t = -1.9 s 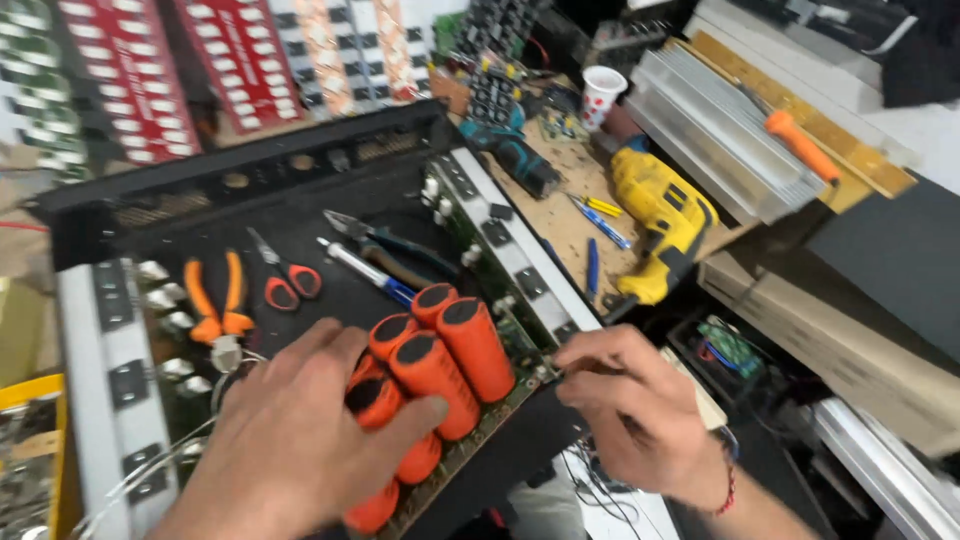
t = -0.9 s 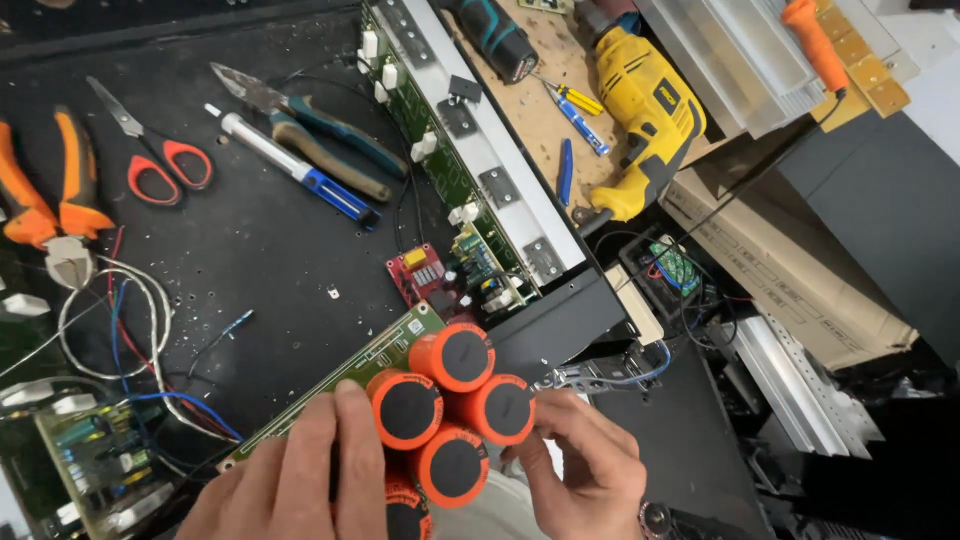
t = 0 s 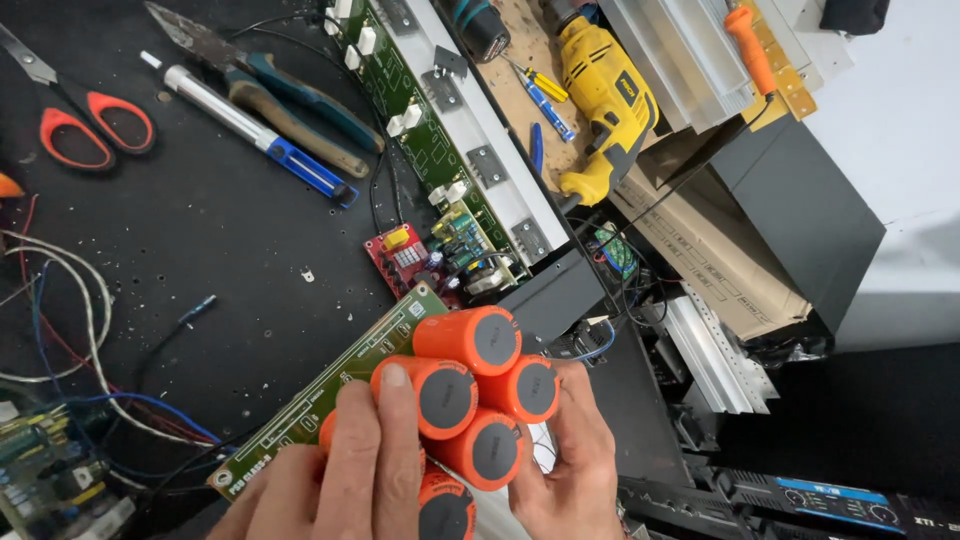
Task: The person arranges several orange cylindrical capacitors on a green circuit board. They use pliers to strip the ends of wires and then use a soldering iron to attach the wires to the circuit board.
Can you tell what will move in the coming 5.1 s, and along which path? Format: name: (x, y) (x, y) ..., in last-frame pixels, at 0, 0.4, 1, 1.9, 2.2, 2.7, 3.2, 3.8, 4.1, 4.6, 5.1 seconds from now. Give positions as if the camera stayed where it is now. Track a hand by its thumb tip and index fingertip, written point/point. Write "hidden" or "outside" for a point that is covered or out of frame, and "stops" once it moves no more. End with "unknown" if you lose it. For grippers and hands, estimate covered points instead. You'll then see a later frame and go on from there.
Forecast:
green circuit board with orange capacitors: (402, 435) (405, 432) (403, 436) (413, 433) (411, 425) (350, 390) (142, 196) (168, 200) (165, 191) stops
pliers with worn teal handles: (262, 83) (262, 83) (262, 83) (262, 83) (262, 83) (262, 83) (262, 83) (262, 83) (262, 83) (262, 83) (234, 61)
left hand: (374, 435)/(392, 362) (392, 428)/(391, 371) (407, 425)/(389, 370) (384, 455)/(381, 409) (426, 445)/(394, 392) (350, 488)/(268, 311) (153, 268)/(69, 115) (190, 280)/(105, 142) (214, 203)/(205, 120) (221, 147)/(236, 195) (109, 222)/(152, 259)
right hand: (507, 412)/(498, 398) (498, 417)/(489, 384) (514, 420)/(511, 408) (487, 430)/(500, 440) (524, 419)/(517, 402) (696, 320)/(692, 316) (414, 256)/(414, 257) (319, 273)/(309, 265) (287, 178)/(279, 184) (252, 145)/(233, 160) (310, 175)/(302, 118)

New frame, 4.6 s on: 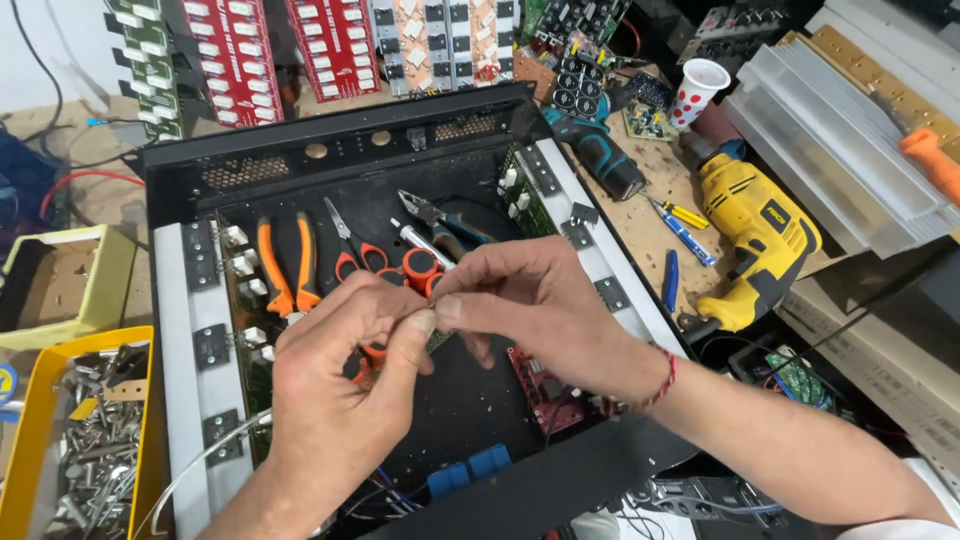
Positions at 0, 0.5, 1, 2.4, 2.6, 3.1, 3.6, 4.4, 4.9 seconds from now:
pliers with worn teal handles: (444, 225) (437, 222) (505, 230) (548, 430) (548, 435) (554, 441) (549, 429) (565, 418) (571, 418)
small metal terminal: (432, 303) hidden hidden hidden hidden (445, 433) (450, 435) (449, 429) (443, 431)
left hand: (424, 310)/(426, 332) (372, 337)/(385, 357) (336, 366)/(338, 394) (403, 426)/(387, 470) (403, 421)/(391, 459) (419, 420)/(401, 459) (417, 426)/(396, 474) (415, 428)/(406, 469) (413, 427)/(404, 468)
right hand: (437, 309)/(428, 312) (473, 295)/(473, 255) (516, 295)/(506, 268) (584, 427)/(553, 416) (569, 476)/(569, 461) (572, 492)/(564, 477) (584, 429)/(564, 441) (594, 439)/(607, 395) (607, 432)/(613, 385)

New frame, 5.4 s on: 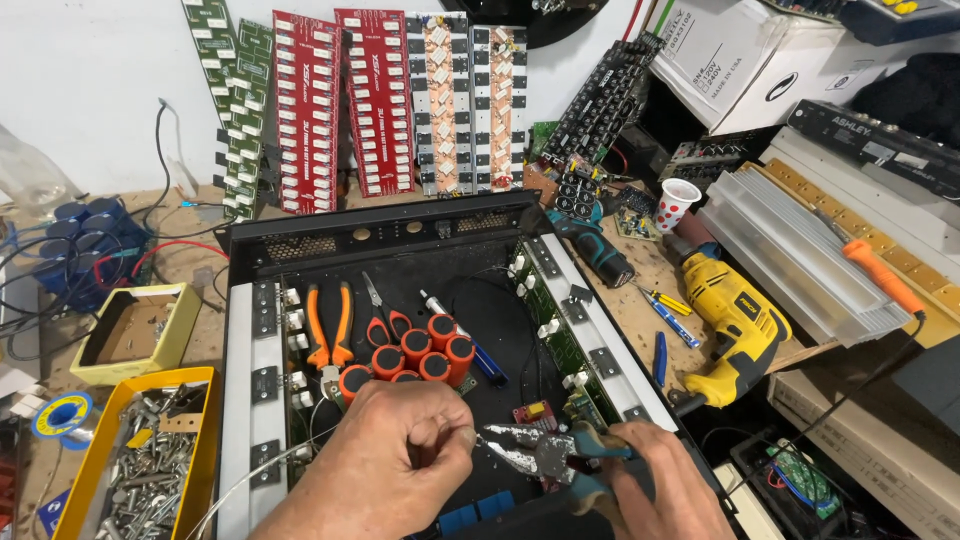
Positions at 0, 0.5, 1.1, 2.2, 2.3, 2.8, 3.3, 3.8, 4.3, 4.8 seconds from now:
pliers with worn teal handles: (570, 456) (571, 458) (568, 460) (567, 465) (567, 465) (572, 460) (558, 483) (568, 481) stops
small metal terminal: (478, 438) (481, 434) (481, 443) (475, 456) (475, 456) (477, 460) (479, 464) (480, 468) (477, 465) hidden
left hand: (457, 438)/(451, 462) (467, 433)/(457, 459) (459, 446)/(455, 466) (450, 456)/(445, 484) (450, 456)/(447, 484) (484, 435)/(474, 464) (464, 441)/(428, 484) (476, 451)/(470, 488) (468, 452)/(470, 474) (471, 447)/(438, 483)
right hand: (589, 486)/(602, 433) (583, 488)/(621, 491) (586, 473)/(608, 480) (589, 474)/(622, 481) (596, 464)/(624, 481) (596, 463)/(623, 470) (572, 510)/(595, 487) (593, 482)/(618, 488) (600, 481)/(628, 497) (583, 485)/(613, 489)

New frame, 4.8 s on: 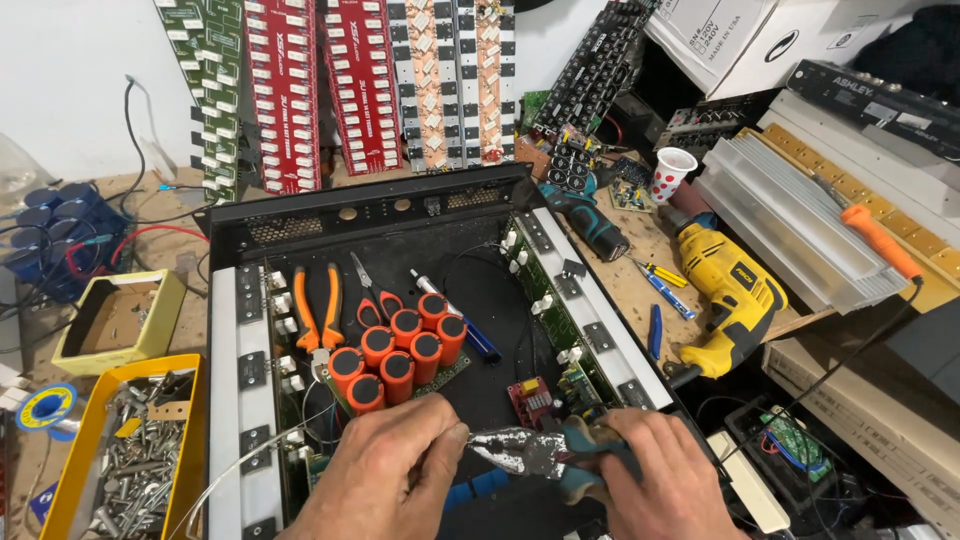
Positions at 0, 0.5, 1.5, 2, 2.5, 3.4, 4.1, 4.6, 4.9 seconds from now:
green circuit board with orange capacitors: (398, 357) (398, 357) (398, 357) (398, 357) (398, 357) (416, 354) (516, 500) (517, 498) (508, 498)
pliers with worn teal handles: (561, 455) (546, 464) (488, 275) (461, 272) (472, 288) stops
small metal terminal: hidden hidden (451, 416) (433, 405) (472, 353) hidden hidden hidden hidden
left hand: (463, 428)/(429, 466) (453, 424)/(436, 463) (443, 407)/(438, 437) (425, 394)/(426, 420) (465, 351)/(471, 388) (441, 381)/(410, 304) outside/(516, 432) (525, 534)/(518, 443) (520, 501)/(519, 448)
right hand: (578, 461)/(609, 464) (568, 492)/(591, 475) (493, 308)/(512, 314) (469, 294)/(497, 306) (470, 352)/(456, 335) (612, 365)/(604, 358) (622, 516)/(621, 507) (597, 530)/(600, 533) (595, 534)/(591, 534)

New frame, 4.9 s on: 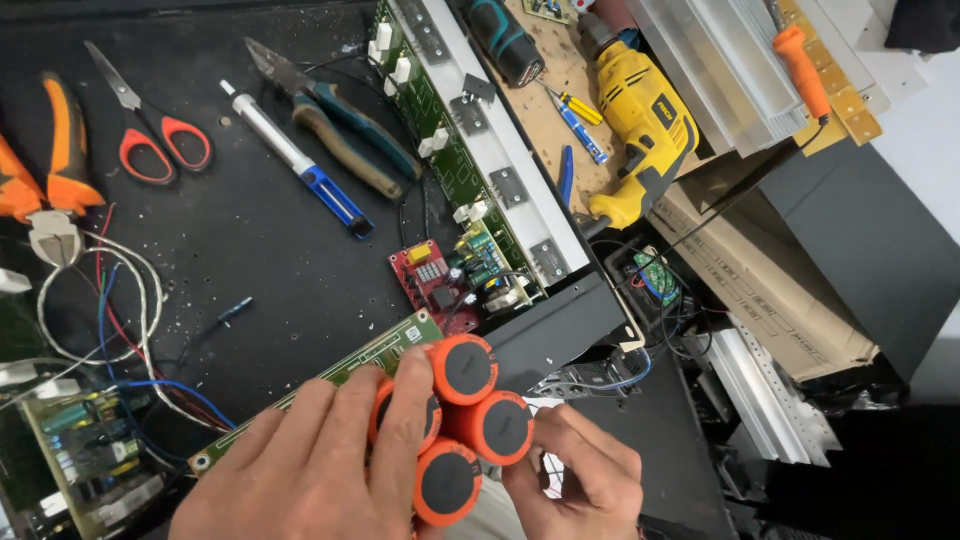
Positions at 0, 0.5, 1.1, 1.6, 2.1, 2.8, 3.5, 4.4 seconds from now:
green circuit board with orange capacitors: (398, 442) (381, 442) (372, 435) (394, 442) (395, 446) (396, 450) (388, 446) (394, 431)
left hand: (416, 419)/(411, 353) (441, 442)/(430, 360) (425, 415)/(407, 357) (458, 455)/(445, 376) (455, 444)/(444, 382) (429, 450)/(428, 381) (430, 431)/(428, 376) (411, 448)/(413, 360)
right hand: (511, 432)/(508, 438) (497, 433)/(500, 448) (474, 434)/(476, 451) (513, 450)/(497, 419) (501, 478)/(501, 454) (508, 443)/(500, 453) (533, 453)/(526, 490) (539, 433)/(526, 444)

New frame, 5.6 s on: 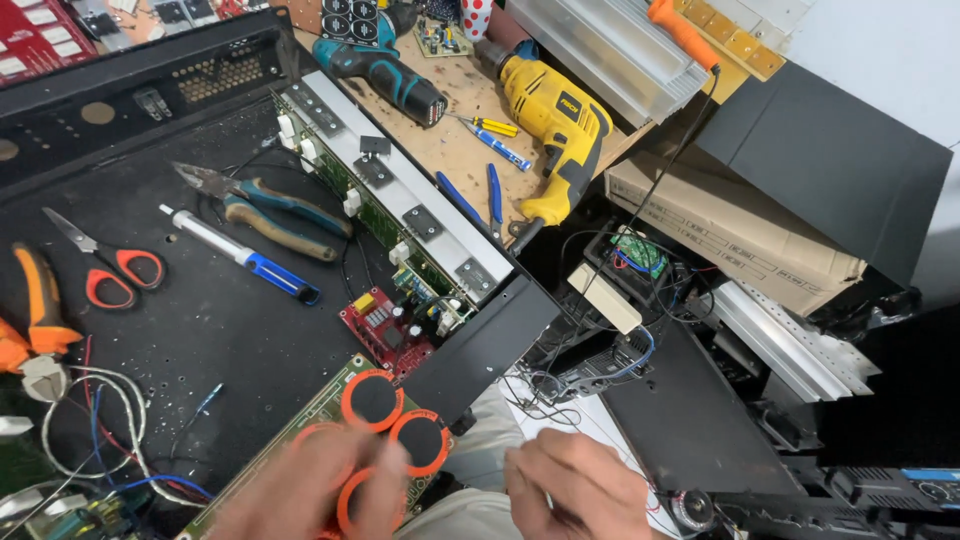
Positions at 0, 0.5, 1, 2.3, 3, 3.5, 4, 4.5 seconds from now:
green circuit board with orange capacitors: (342, 465) (318, 484) (318, 484) (303, 490) (293, 486) (306, 474) (303, 482) (294, 485)
left hand: (417, 509)/(387, 484) (489, 521)/outside (461, 516)/(450, 496) (395, 465)/(330, 416) (428, 478)/(356, 417) (428, 473)/(352, 418) (414, 469)/(337, 409) (399, 459)/(335, 418)
right hand: (505, 453)/(509, 457) outside/(510, 521) outside/(484, 524) (425, 452)/(468, 465) (384, 470)/(430, 484) (410, 472)/(441, 484) (430, 460)/(422, 461) (431, 453)/(434, 465)

